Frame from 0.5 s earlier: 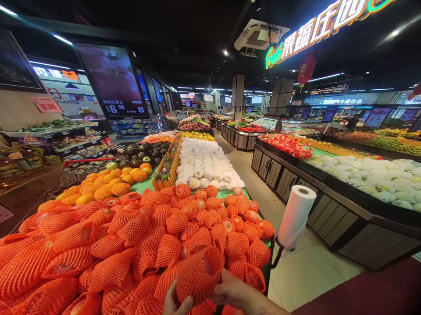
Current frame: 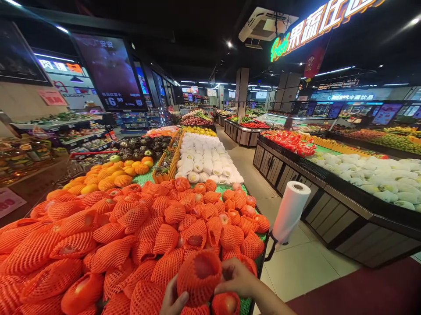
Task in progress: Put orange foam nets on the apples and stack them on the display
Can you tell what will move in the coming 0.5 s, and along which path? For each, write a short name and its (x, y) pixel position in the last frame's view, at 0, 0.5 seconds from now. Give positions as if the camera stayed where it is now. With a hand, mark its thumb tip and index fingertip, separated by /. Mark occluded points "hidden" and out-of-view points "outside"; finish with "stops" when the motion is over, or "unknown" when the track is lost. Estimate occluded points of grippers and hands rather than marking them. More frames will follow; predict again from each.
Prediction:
apple in orange foam net: (199, 276) (213, 271)
left hand: (183, 285)/(186, 275) (213, 279)/(205, 268)
right hand: (212, 299)/(217, 294) (229, 287)/(217, 260)

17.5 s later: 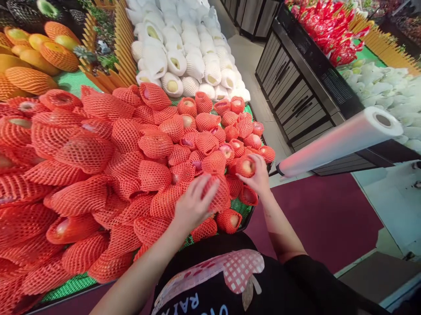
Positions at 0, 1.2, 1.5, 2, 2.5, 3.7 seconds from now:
apple in orange foam net: (246, 166) (225, 156) (211, 165) hidden hidden hidden
apple in orange foam net: hidden (114, 178) (136, 183) (110, 148) (132, 133) hidden
apple in orange foam net: hidden hidden hidden (150, 147) (154, 144) (186, 147)
left hand: (212, 201)/(215, 180) (125, 181)/(87, 175) (150, 190)/(120, 175) (123, 149)/(121, 142) (140, 148)/(138, 127) (125, 111)/(104, 94)
right hand: (239, 174)/(248, 157) (224, 164)/(226, 149) (210, 175)/(208, 160) (155, 157)/(141, 138) (160, 157)/(147, 132) (180, 160)/(178, 136)

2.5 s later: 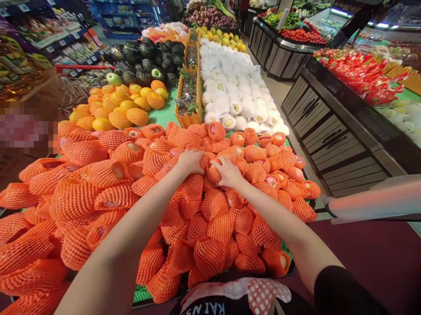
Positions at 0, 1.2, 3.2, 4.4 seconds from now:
apple in orange foam net: (215, 171) (242, 177) stops
left hand: (204, 174)/(203, 156) (197, 143)/(185, 130) (160, 130)/(152, 125) (177, 131)/(172, 128)
right hand: (218, 183)/(212, 161) (235, 189)/(237, 167) (237, 184)/(239, 167) (237, 184)/(239, 167)

